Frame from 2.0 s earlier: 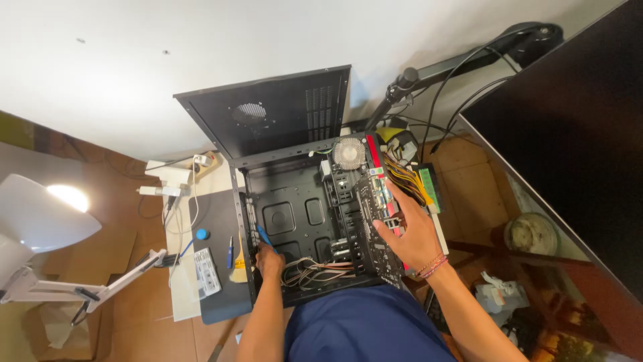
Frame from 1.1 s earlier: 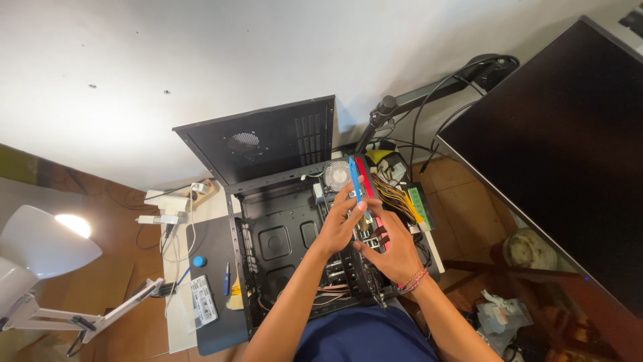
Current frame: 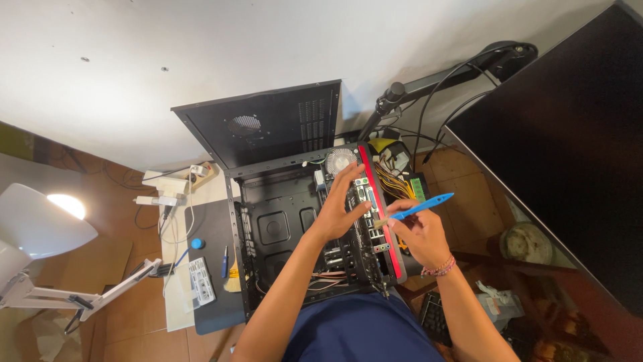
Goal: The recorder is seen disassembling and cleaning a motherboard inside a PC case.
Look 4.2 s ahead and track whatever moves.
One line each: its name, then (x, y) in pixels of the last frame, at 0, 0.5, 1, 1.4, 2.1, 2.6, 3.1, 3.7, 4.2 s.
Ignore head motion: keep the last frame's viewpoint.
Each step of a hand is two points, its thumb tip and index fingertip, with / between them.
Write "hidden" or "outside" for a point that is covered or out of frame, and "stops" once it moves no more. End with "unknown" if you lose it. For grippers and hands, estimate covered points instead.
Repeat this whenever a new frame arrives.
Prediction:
blue-handled brush: (413, 210) (405, 230) (402, 240) (396, 236) (402, 240) (407, 242) (398, 240) (404, 229) (401, 231)
left hand: (369, 206)/(365, 170) (376, 220)/(363, 174) (376, 222)/(364, 175) (377, 221)/(366, 174) (380, 218)/(367, 171) (379, 217)/(367, 172) (379, 215)/(366, 170) (372, 208)/(366, 173) (366, 202)/(366, 176)
right hand: (392, 222)/(391, 210) (389, 236)/(386, 228) (388, 242)/(384, 234) (387, 242)/(382, 237) (392, 241)/(384, 235) (389, 240)/(385, 234) (384, 245)/(379, 239) (390, 231)/(384, 222) (381, 234)/(377, 229)

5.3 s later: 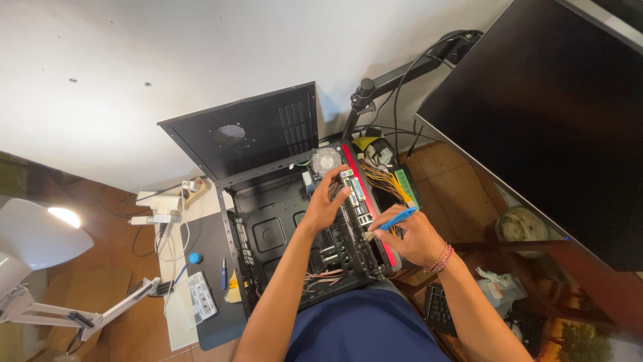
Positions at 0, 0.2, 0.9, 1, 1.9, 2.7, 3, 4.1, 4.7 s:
blue-handled brush: (394, 220) (397, 218) (427, 192) (421, 191) (363, 170) (365, 169) (363, 161) (365, 166) (364, 184)
right hand: (379, 234)/(374, 229) (383, 228)/(379, 223) (408, 203)/(413, 192) (403, 199)/(403, 192) (356, 178)/(351, 179) (358, 179)/(353, 180) (354, 166)/(348, 165) (356, 178)/(352, 177) (358, 195)/(355, 195)

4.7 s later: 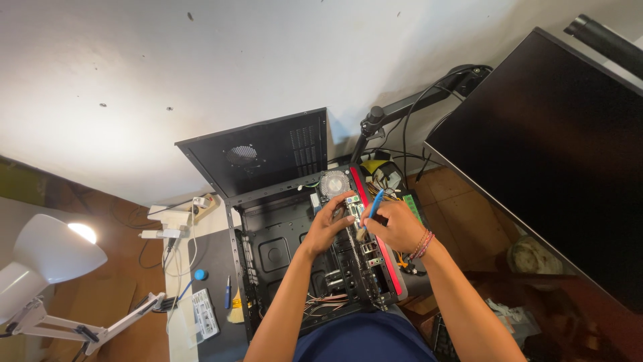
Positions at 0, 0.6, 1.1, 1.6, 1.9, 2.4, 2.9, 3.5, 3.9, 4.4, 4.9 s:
blue-handled brush: (373, 211) (386, 197) (393, 207) (402, 208) (418, 217) (388, 247) hidden hidden hidden hidden hidden
small yellow brush: hidden hidden hidden hidden hidden hidden hidden hidden hidden (417, 182) (371, 185)
right hand: (366, 222)/(364, 221) (378, 205)/(374, 207) (386, 205)/(377, 207) (398, 208)/(391, 209) (412, 230)/(418, 235) (394, 262)/(392, 254) (411, 259)/(412, 259) (407, 210)/(408, 208) (403, 206)/(404, 206) (419, 182)/(422, 179) (367, 183)/(370, 179)

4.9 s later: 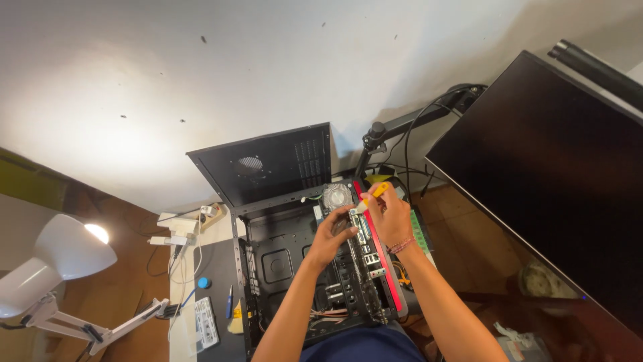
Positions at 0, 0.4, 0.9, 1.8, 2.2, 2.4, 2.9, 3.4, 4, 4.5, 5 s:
small yellow brush: (373, 197) (364, 203) (366, 207) (365, 213) (366, 217) (365, 219) (369, 219) (372, 223) (371, 222) (362, 216) (361, 213)
right hand: (370, 195)/(372, 191) (359, 203)/(360, 201) (361, 209)/(362, 206) (362, 212)/(361, 208) (362, 220)/(360, 217) (362, 220)/(360, 216) (367, 219)/(364, 217) (370, 224)/(367, 221) (369, 222)/(367, 220) (359, 219)/(355, 213) (357, 215)/(356, 210)

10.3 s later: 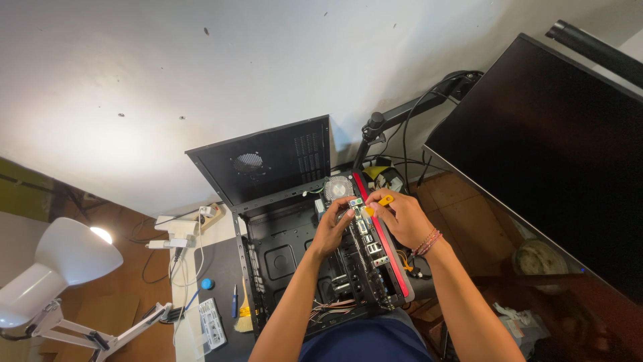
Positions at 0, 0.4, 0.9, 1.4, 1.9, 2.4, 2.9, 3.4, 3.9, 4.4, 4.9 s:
small yellow brush: (378, 206) (381, 215) (382, 215) (372, 214) (380, 218) (378, 214) (383, 205) (379, 199) (382, 198) (390, 204) (394, 212)
right hand: (374, 204)/(369, 203) (378, 212)/(373, 211) (378, 211)/(373, 212) (366, 210)/(365, 212) (375, 210)/(372, 210) (370, 209)/(371, 212) (376, 201)/(373, 200) (378, 194)/(375, 197) (383, 191)/(380, 194) (392, 197)/(384, 202) (398, 200)/(389, 210)

